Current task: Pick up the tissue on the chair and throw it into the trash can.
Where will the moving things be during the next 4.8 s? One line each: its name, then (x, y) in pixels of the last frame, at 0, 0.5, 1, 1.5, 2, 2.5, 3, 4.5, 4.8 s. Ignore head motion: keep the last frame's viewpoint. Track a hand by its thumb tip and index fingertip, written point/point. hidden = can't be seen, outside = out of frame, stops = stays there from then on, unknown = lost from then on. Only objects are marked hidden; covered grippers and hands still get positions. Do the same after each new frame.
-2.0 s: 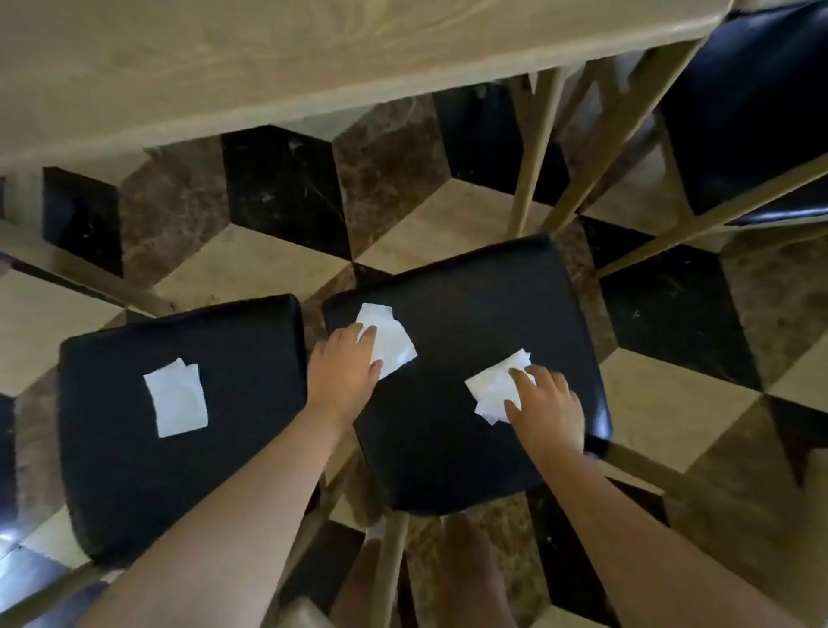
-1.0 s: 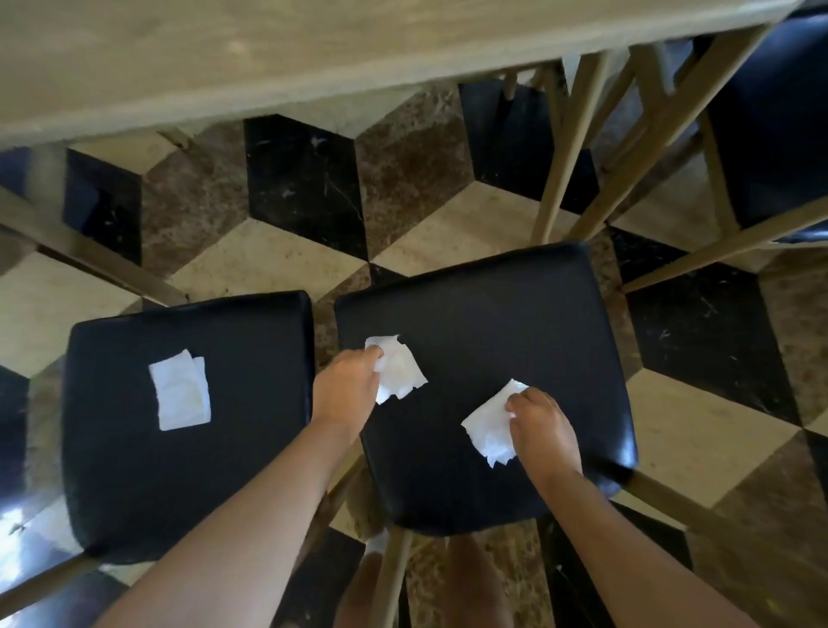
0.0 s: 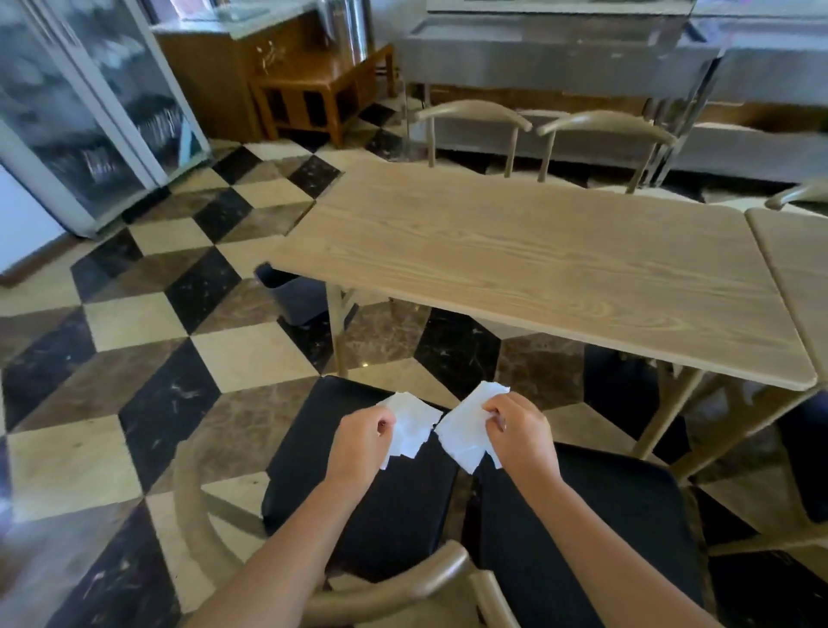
white tissue: (409, 423) (254, 435) (259, 393) (291, 393) (298, 429) (294, 419) (190, 371) (118, 225) (179, 211)
white tissue: (470, 427) (252, 431) (269, 374) (306, 369) (306, 412) (303, 407) (203, 353) (126, 222) (184, 210)
white tissue: (375, 442) (375, 442) (375, 442) (375, 442) (376, 439) (369, 438) (268, 363) (161, 231) (206, 215)
left hand: (388, 424)/(395, 424) (233, 428)/(244, 418) (274, 377)/(277, 374) (295, 379)/(299, 376) (298, 418)/(302, 415) (287, 416)/(296, 411) (183, 358)/(190, 354) (106, 230)/(110, 225) (168, 210)/(175, 209)
right hand: (496, 411)/(487, 407) (281, 437)/(264, 434) (284, 384)/(275, 377) (321, 385)/(321, 378) (370, 445)/(371, 428) (372, 437)/(369, 437) (262, 355)/(261, 352) (154, 219)/(158, 219) (204, 205)/(208, 206)

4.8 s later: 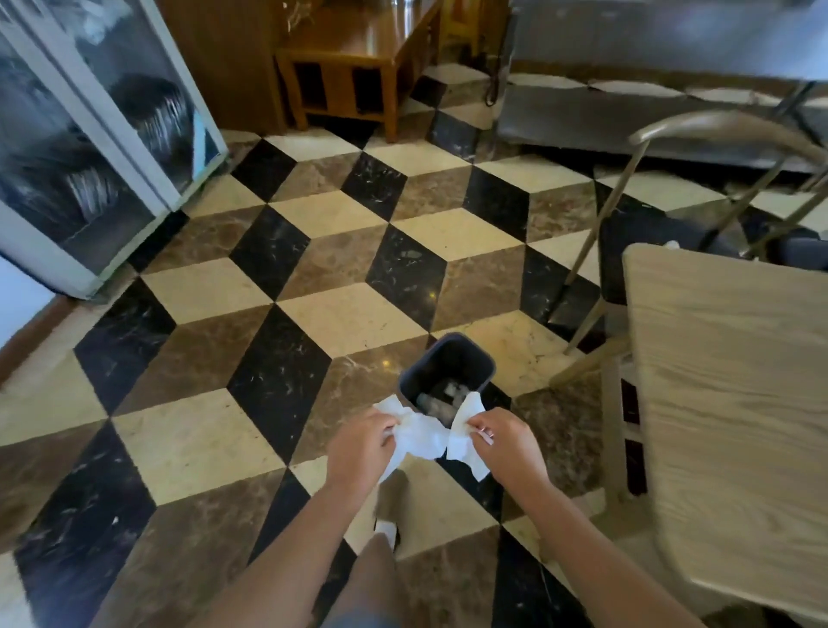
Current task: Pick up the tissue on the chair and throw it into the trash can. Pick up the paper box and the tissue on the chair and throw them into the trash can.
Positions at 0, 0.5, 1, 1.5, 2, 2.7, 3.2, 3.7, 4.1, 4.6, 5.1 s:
white tissue: (411, 434) (428, 359) (431, 375) (436, 382) (436, 382) hidden hidden hidden hidden hidden hidden
white tissue: (431, 438) (441, 355) (435, 386) (438, 385) (438, 385) hidden hidden hidden hidden hidden hidden
white tissue: (467, 435) (458, 369) (453, 386) (447, 372) (447, 372) hidden hidden hidden hidden hidden hidden
left hand: (389, 433)/(395, 423) (418, 351)/(426, 353) (432, 380)/(433, 379) (434, 321)/(433, 320) (396, 234)/(391, 232) (323, 145)/(323, 143) (405, 89)/(405, 88) (490, 45)/(491, 46) (562, 19)/(560, 23) (654, 15)/(652, 18) (747, 21)/(747, 24)
right hand: (476, 427)/(469, 418) (465, 361)/(462, 360) (456, 385)/(456, 384) (451, 326)/(453, 325) (414, 235)/(421, 235) (341, 145)/(354, 145) (424, 92)/(435, 96) (508, 49)/(514, 54) (575, 17)/(583, 23) (670, 24)/(678, 28) (757, 39)/(762, 43)

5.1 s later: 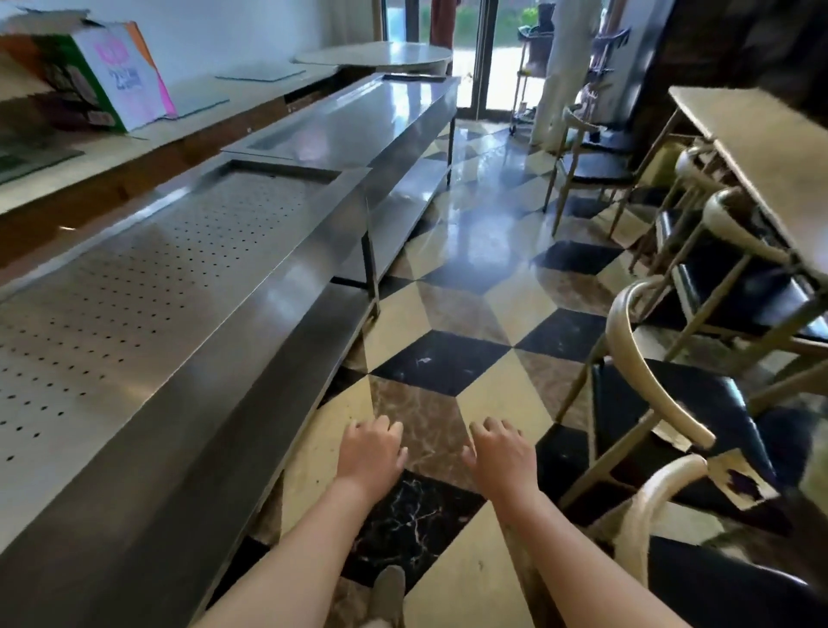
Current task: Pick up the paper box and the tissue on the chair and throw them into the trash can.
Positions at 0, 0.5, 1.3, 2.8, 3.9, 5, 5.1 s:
flattened brown paper box: (673, 430) (673, 430) (673, 430) (671, 422) (760, 411) outside outside
brown cardboard piece with a hole: (740, 480) (740, 480) (740, 480) (749, 478) (819, 428) outside outside
left hand: (408, 443)/(396, 431) (517, 313)/(516, 303) (686, 283)/(695, 280) (680, 400)/(678, 400) (792, 385)/(789, 395) outside (810, 524)/(822, 529)
right hand: (464, 450)/(472, 443) (549, 320)/(559, 314) (698, 304)/(714, 304) (709, 461)/(724, 460) (757, 403)/(788, 403) outside outside

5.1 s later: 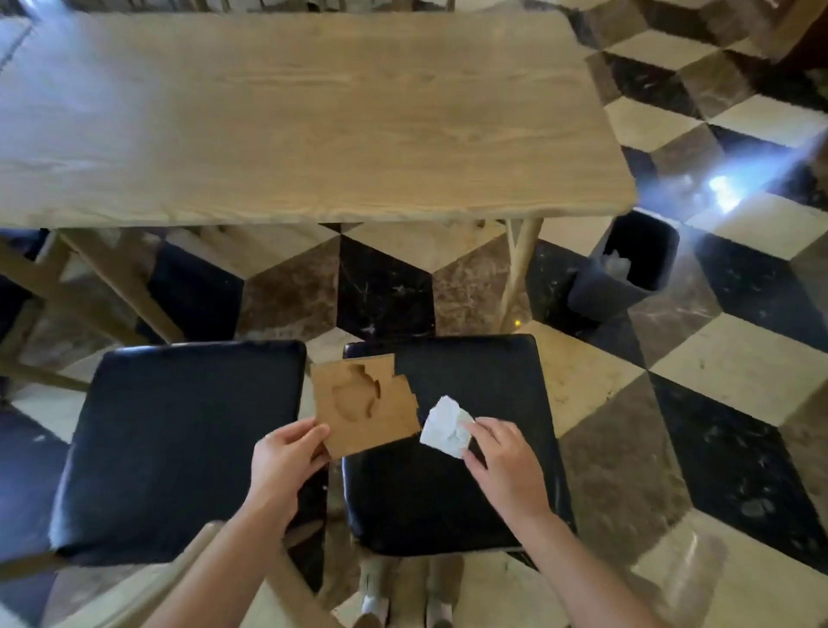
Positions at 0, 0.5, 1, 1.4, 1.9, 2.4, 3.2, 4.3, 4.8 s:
crumpled white tissue: (448, 426) (440, 423) (452, 425) (530, 440) (797, 618) outside outside (715, 223) (650, 242)
flattened brown paper box: (384, 409) (383, 424) (396, 423) (470, 435) (709, 571) outside outside (705, 217) (641, 253)
brown cardboard piece with a hole: (358, 403) (367, 417) (381, 415) (456, 424) (736, 580) outside outside (703, 211) (639, 250)
left hand: (324, 425)/(327, 415) (340, 440)/(342, 433) (351, 439)/(353, 431) (422, 439)/(424, 433) (659, 562)/(666, 553) outside outside (684, 224)/(688, 220) (633, 256)/(629, 257)
right hand: (466, 462)/(468, 432) (452, 452)/(444, 433) (465, 443)/(459, 429) (545, 449)/(539, 442) outside/(820, 627) outside outside (722, 225)/(717, 223) (654, 250)/(648, 246)

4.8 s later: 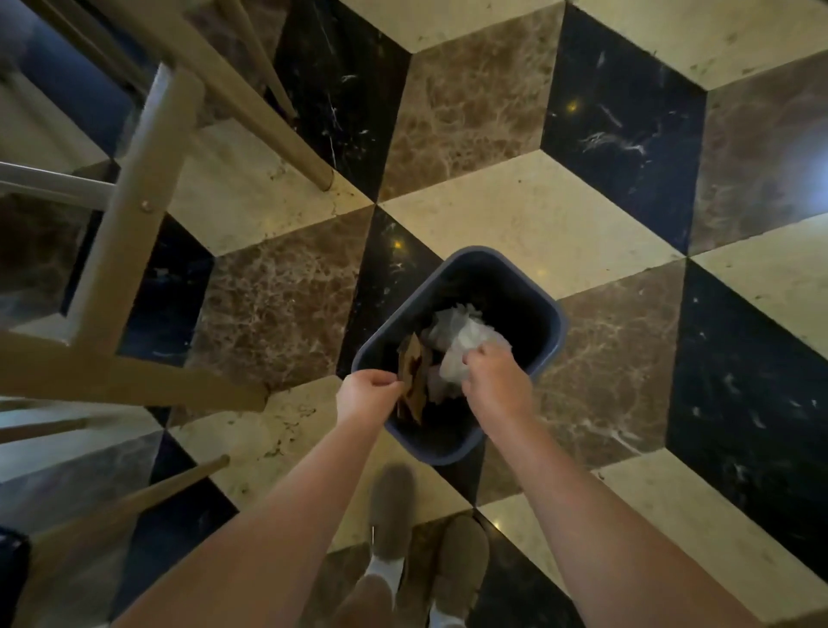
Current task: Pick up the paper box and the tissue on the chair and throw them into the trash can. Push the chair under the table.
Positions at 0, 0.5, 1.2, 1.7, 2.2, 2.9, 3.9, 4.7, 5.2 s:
flattened brown paper box: (415, 381) (403, 410) hidden hidden hidden hidden hidden hidden hidden
brown cardboard piece with a hole: (410, 375) (398, 405) hidden hidden hidden hidden hidden hidden hidden
left hand: (399, 382)/(400, 376) (332, 425)/(332, 402) unknown
right hand: (465, 374)/(464, 356) (433, 405)/(444, 373) unknown

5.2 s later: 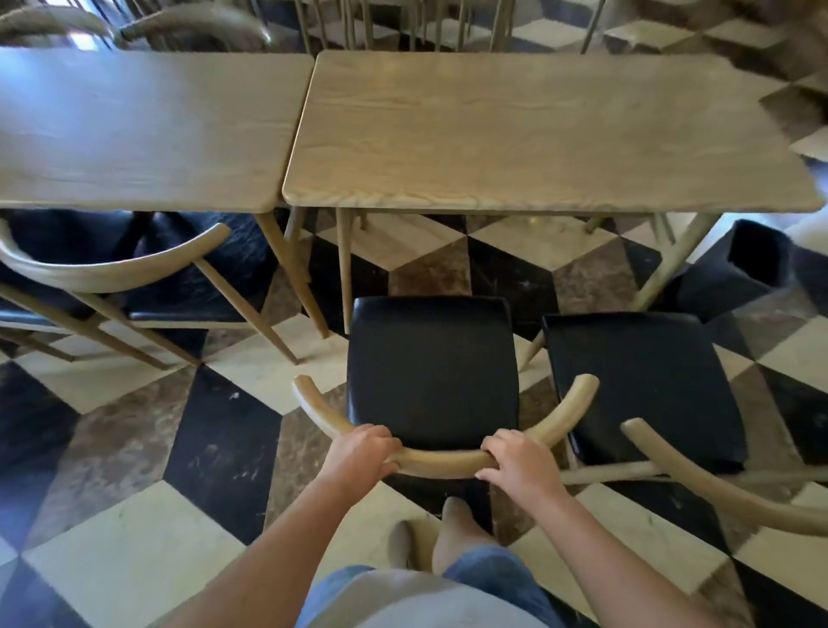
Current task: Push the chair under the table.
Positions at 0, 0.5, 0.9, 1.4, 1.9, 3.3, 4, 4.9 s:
wooden chair with black seat: (433, 375) (434, 317) (431, 287) (428, 282) (428, 267) (438, 272) stops
wooden chair with black seat: (643, 391) (643, 391) (643, 391) (643, 391) (643, 391) (641, 385) (619, 388) (582, 310)
left hand: (400, 460)/(408, 439) (409, 353)/(413, 340) (410, 293)/(409, 288) (395, 259)/(395, 254) (424, 257)/(421, 232) outside outside (712, 339)/(694, 337)
right hand: (471, 467)/(479, 446) (469, 355)/(478, 344) (471, 303)/(478, 291) (451, 267)/(461, 257) (473, 258)/(470, 241) outside outside (787, 371)/(792, 344)

